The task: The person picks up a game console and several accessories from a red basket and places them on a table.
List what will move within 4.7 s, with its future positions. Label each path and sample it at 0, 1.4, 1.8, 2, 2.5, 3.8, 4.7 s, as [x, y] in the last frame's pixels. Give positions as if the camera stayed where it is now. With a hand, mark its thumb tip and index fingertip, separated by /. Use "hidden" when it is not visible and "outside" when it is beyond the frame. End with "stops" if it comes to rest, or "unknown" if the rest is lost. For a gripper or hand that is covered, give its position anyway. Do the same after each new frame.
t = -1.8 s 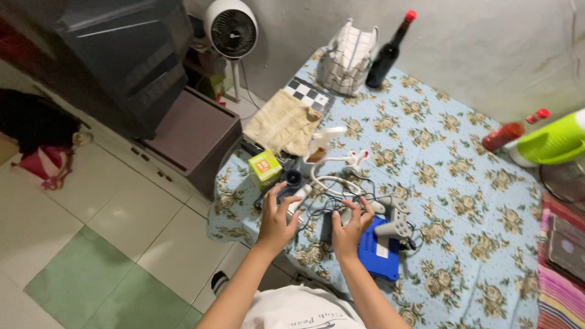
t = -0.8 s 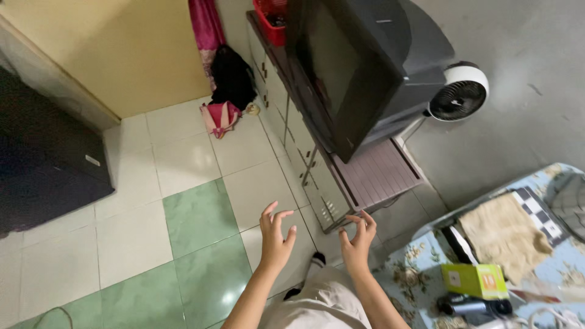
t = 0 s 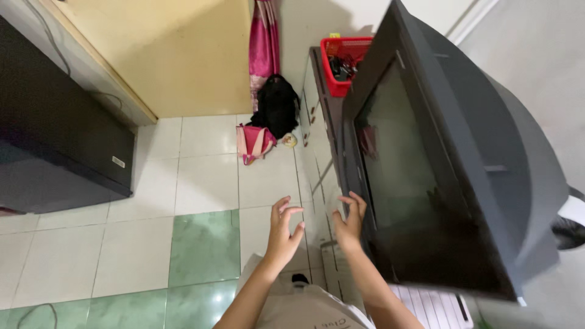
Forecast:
small black camera: [338, 69] [338, 69] [338, 69] [338, 69] [326, 71] [328, 47] [314, 117]
left hand: [303, 223]/[301, 210] [291, 34]/[292, 28] [310, 28]/[313, 25] [317, 36]/[320, 34] [318, 38]/[322, 37] [331, 15]/[329, 25] [321, 85]/[320, 95]
right hand: [336, 210]/[340, 200] [327, 53]/[333, 49] [333, 49]/[336, 47] [328, 56]/[331, 54] [323, 62]/[338, 56] [334, 30]/[333, 34] [324, 107]/[320, 105]

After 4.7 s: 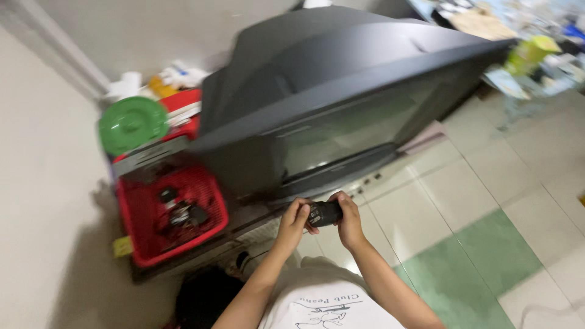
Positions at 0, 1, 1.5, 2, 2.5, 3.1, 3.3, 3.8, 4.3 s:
small black camera: [324, 214] [508, 162] [583, 115] outside outside outside outside outside outside
left hand: [306, 205]/[313, 207] [531, 150]/[524, 142] outside outside outside outside outside outside outside
right hand: [342, 195]/[331, 203] [540, 155]/[530, 159] outside outside outside outside outside outside outside

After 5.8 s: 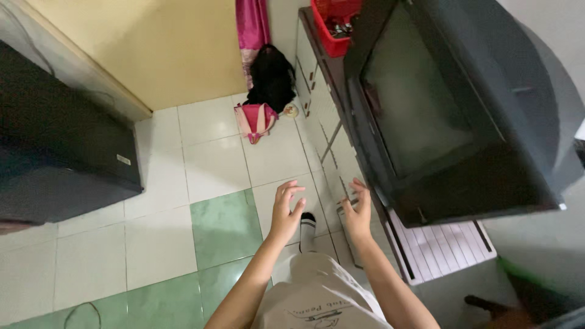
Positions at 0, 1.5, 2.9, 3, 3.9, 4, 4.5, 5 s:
black power adapter with cord: hidden outside [324, 15] [324, 15] outside outside outside outside
left hand: [304, 199]/[302, 189] outside [321, 0]/[325, 0] outside outside outside outside outside
right hand: [343, 199]/[350, 184] outside [316, 19]/[332, 15] [316, 17]/[332, 17] outside outside outside outside

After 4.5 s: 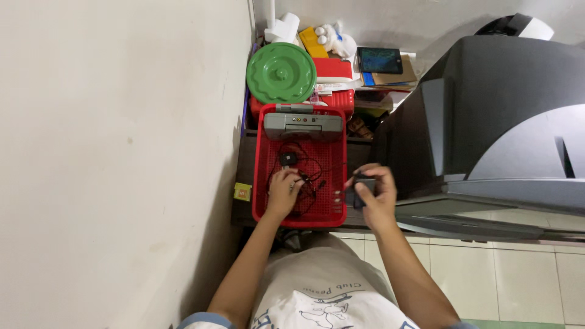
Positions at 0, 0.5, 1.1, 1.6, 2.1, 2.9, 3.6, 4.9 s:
black power adapter with cord: [364, 189] [349, 202] [334, 215] [327, 221] [420, 274] outside outside outside
left hand: [301, 181]/[298, 179] [314, 178]/[318, 172] [319, 182]/[332, 177] [332, 208]/[330, 207] [420, 240]/[418, 236] outside outside outside
right hand: [356, 184]/[366, 174] [316, 205]/[316, 196] [346, 177]/[340, 184] [401, 203]/[391, 218] [503, 259]/[483, 271] outside outside outside

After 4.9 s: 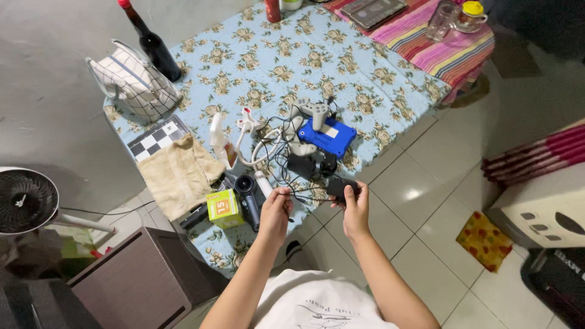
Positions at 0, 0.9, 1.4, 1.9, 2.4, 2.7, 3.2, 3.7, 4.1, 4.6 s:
black power adapter with cord: [342, 189] [297, 114] [293, 108] [288, 88] [288, 88] [288, 88] hidden hidden hidden hidden
left hand: [285, 192]/[287, 191] [258, 139]/[259, 134] [262, 130]/[253, 129] [275, 131]/[260, 129] [234, 218]/[215, 221] outside outside outside outside outside
right hand: [349, 185]/[349, 183] [299, 118]/[294, 104] [298, 116]/[292, 103] [296, 98]/[286, 87] [257, 150]/[240, 131] [200, 250]/[181, 234] outside outside outside outside

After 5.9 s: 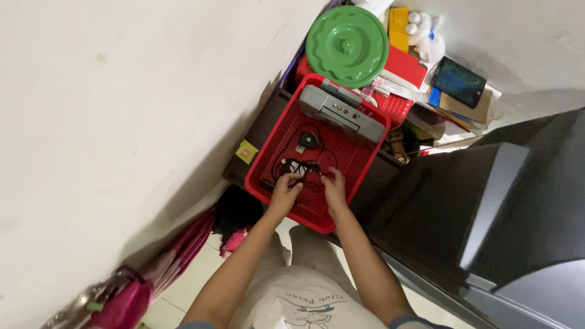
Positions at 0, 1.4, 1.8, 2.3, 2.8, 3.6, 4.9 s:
small rounded black charger with cord: [309, 141] [354, 193] [323, 209] [306, 198] [319, 200] hidden outside
left hand: [300, 185]/[299, 176] [298, 168]/[298, 166] [315, 159]/[324, 165] [320, 169]/[331, 168] [316, 194]/[326, 183] [361, 286]/[354, 282] outside
right hand: [323, 177]/[330, 168] [374, 174]/[375, 173] [321, 189]/[329, 169] [309, 189]/[310, 189] [333, 189]/[331, 188] [422, 315]/[415, 305] outside

